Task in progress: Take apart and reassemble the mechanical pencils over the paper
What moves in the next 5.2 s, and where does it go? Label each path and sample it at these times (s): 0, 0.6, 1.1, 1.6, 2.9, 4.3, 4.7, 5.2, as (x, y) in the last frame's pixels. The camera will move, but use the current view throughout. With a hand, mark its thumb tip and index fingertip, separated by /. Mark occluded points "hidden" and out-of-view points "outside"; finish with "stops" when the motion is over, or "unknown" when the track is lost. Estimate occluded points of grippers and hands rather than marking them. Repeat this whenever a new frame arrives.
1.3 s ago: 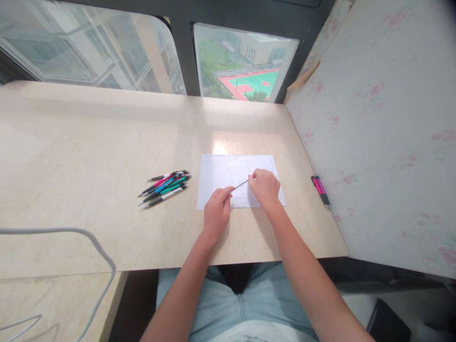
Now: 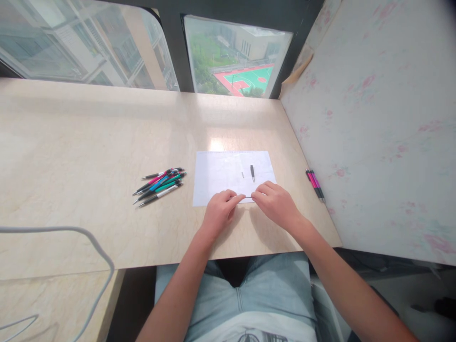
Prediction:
thin dark refill tube: (248, 198) (247, 192) (240, 195) (242, 190) (239, 174) stops
left hand: (232, 203)/(245, 197) (228, 196)/(234, 187) (232, 197)/(235, 191) (228, 195)/(232, 189) (235, 200)/(239, 194) (224, 193)/(225, 188) stops
right hand: (258, 196)/(257, 203) (256, 196)/(254, 198) (249, 197)/(246, 200) (251, 192)/(249, 195) (241, 192)/(239, 196) (241, 177)/(238, 178) (235, 174)/(234, 175) (259, 185)/(257, 187)

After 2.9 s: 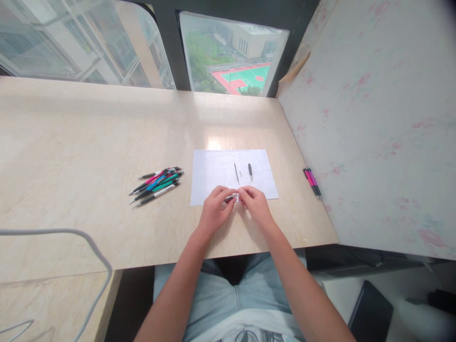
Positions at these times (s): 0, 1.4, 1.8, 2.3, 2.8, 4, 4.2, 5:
white pencil barrel with black clip: (231, 198) (218, 190) (221, 190) (219, 191) (217, 174) stops
left hand: (233, 199)/(237, 193) (222, 191)/(223, 187) (222, 192)/(224, 188) (220, 192)/(223, 186) (218, 177)/(217, 172) (223, 211)/(220, 219) stops
right hand: (239, 190)/(236, 195) (238, 176)/(236, 176) (232, 172)/(232, 173) (257, 183)/(254, 185) (265, 187)/(262, 189) (258, 204)/(260, 215) stops

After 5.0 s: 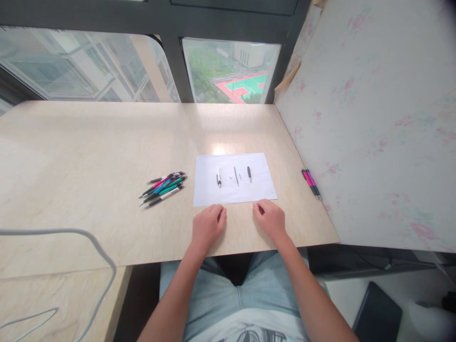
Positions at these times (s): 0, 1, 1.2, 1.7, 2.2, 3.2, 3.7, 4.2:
white pencil barrel with black clip: (219, 177) (223, 172) (219, 177) (214, 178) (222, 184) stops
small white plastic pencil part: (231, 178) (231, 178) (231, 178) (235, 179) (239, 180) (232, 189) (232, 184) (233, 180)
left hand: (223, 210)/(221, 218) (223, 175)/(221, 178) (220, 176)/(223, 180) (218, 181)/(220, 180) (225, 188)/(225, 183) stops
right hand: (257, 205)/(259, 215) (257, 205)/(258, 215) (256, 202)/(256, 210) (232, 178)/(231, 177) (241, 180)/(239, 179) (235, 192)/(232, 189) (236, 185)/(234, 187) (234, 184)/(232, 186)

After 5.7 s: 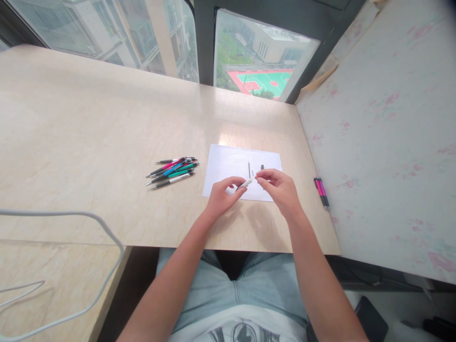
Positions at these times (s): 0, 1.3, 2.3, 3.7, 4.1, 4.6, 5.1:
white pencil barrel with black clip: (242, 185) (231, 179) (231, 174) (235, 176) stops
thin dark refill tube: (249, 170) (249, 170) (265, 179) (252, 172) (252, 173) (250, 173) (255, 171)
left hand: (246, 189)/(246, 185) (239, 182)/(234, 179) (231, 177)/(230, 175) (236, 180)/(234, 176) stops
right hand: (257, 180)/(256, 177) (255, 180)/(253, 179) (278, 186)/(274, 186) (259, 172)/(255, 172) (257, 170)/(257, 175) (254, 172)/(254, 175) (258, 176)/(253, 173)

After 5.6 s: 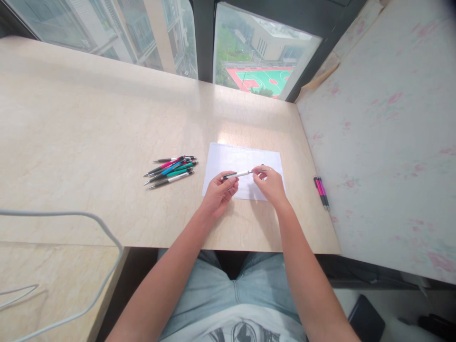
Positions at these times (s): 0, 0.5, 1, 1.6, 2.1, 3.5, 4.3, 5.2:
white pencil barrel with black clip: (236, 175) (237, 176) (238, 176) (240, 178) (239, 177) (239, 176) (240, 179) (246, 183)
black pencil grip with tip: (265, 170) (265, 170) (265, 170) (265, 170) (265, 170) (281, 175) (264, 177) (268, 187)
thin dark refill tube: (252, 171) (258, 173) (259, 174) (257, 176) (258, 175) (261, 175) hidden hidden
small metal spring: hidden (275, 173) (271, 173) (262, 176) hidden hidden hidden hidden
left hand: (236, 179)/(234, 175) (237, 180)/(234, 175) (239, 181)/(236, 176) (240, 182)/(238, 177) (239, 181)/(236, 177) (239, 181)/(236, 176) (241, 183)/(238, 178) (247, 187)/(245, 183)
right hand: (254, 174)/(253, 174) (280, 175)/(280, 174) (277, 176)/(278, 174) (266, 180)/(268, 173) (262, 177)/(265, 174) (292, 177)/(292, 173) (273, 178)/(272, 174) (274, 182)/(272, 189)

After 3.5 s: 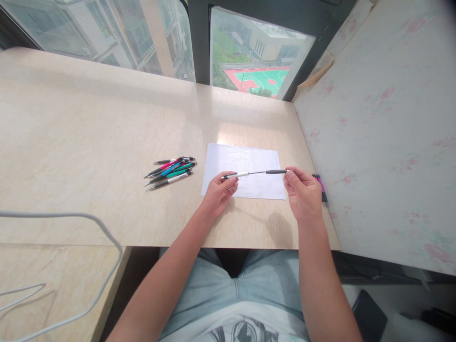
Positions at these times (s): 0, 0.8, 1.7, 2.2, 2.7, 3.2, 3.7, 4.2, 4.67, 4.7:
white pencil barrel with black clip: (236, 175) (237, 177) (243, 182) stops
black pencil grip with tip: (276, 172) (260, 174) (263, 185) (262, 183) stops
left hand: (236, 180)/(234, 175) (238, 181)/(236, 177) (244, 185)/(243, 181) stops
right hand: (287, 173)/(287, 170) (269, 175)/(268, 172) (270, 180)/(269, 187) (271, 182)/(270, 186) (268, 182)/(265, 187) (261, 186)/(261, 181) (265, 182)/(263, 186) (262, 183)/(261, 181) (260, 185)/(259, 186) (261, 184)/(259, 187)

